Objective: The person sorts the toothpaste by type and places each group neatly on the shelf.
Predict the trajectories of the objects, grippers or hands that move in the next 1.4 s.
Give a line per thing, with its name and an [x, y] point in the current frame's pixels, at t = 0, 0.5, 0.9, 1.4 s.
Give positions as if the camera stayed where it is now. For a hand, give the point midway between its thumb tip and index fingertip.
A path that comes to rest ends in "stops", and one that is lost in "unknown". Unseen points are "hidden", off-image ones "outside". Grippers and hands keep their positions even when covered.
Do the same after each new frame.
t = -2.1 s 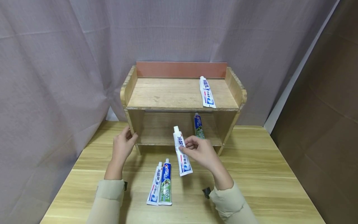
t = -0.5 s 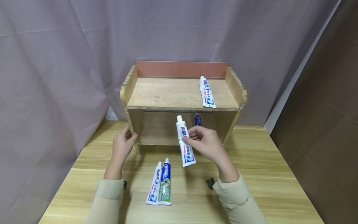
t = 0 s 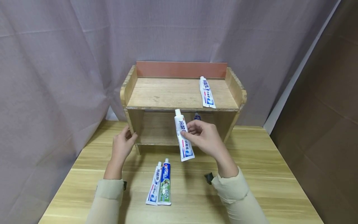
white toothpaste tube: [184, 136] [182, 127] [183, 109] [185, 97]
right hand: [190, 132] [187, 122] [189, 104] [192, 92]

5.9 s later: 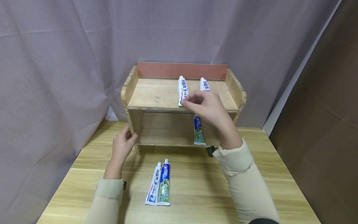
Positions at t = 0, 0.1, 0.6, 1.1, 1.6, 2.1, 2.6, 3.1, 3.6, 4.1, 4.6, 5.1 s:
right hand: [189, 103] [189, 104] [188, 111] [186, 122] [185, 135] [182, 149] [178, 162] [175, 170] [174, 175] [173, 177] stops

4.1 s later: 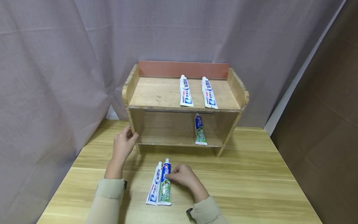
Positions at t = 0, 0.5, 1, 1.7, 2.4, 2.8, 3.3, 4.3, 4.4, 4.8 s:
blue and green toothpaste tube: [166, 183] [166, 183] [166, 183] [166, 182] [169, 183] [172, 184] [174, 183] [178, 178] stops
right hand: [174, 177] [175, 178] [175, 178] [174, 179] [177, 178] [179, 180] [182, 179] [183, 174] stops

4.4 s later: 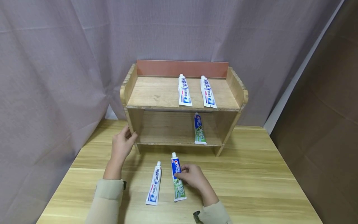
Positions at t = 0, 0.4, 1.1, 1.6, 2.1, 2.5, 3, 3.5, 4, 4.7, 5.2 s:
blue and green toothpaste tube: [177, 178] [177, 177] [178, 174] [178, 171] [179, 168] [178, 165] [178, 164] [179, 161] [179, 159] [179, 155] [180, 150]
right hand: [183, 173] [183, 173] [184, 170] [184, 167] [185, 164] [184, 162] [184, 160] [185, 158] [185, 155] [185, 151] [186, 146]

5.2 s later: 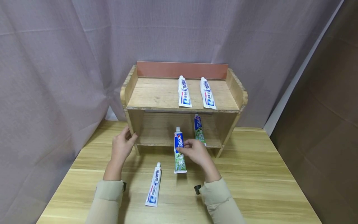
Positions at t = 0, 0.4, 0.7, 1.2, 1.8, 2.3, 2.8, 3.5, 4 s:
blue and green toothpaste tube: [180, 151] [179, 148] [180, 145] [179, 141] [179, 137] [180, 135] [179, 131] stops
right hand: [186, 147] [186, 144] [186, 142] [185, 138] [186, 134] [186, 132] [185, 128] stops

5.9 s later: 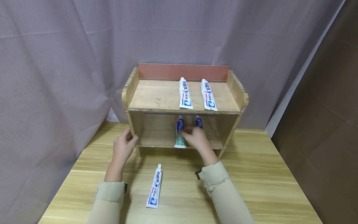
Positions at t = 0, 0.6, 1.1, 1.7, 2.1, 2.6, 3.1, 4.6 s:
right hand: [187, 131] [186, 132] [186, 133] [186, 133] [186, 134] [186, 135] [185, 137] [175, 150]

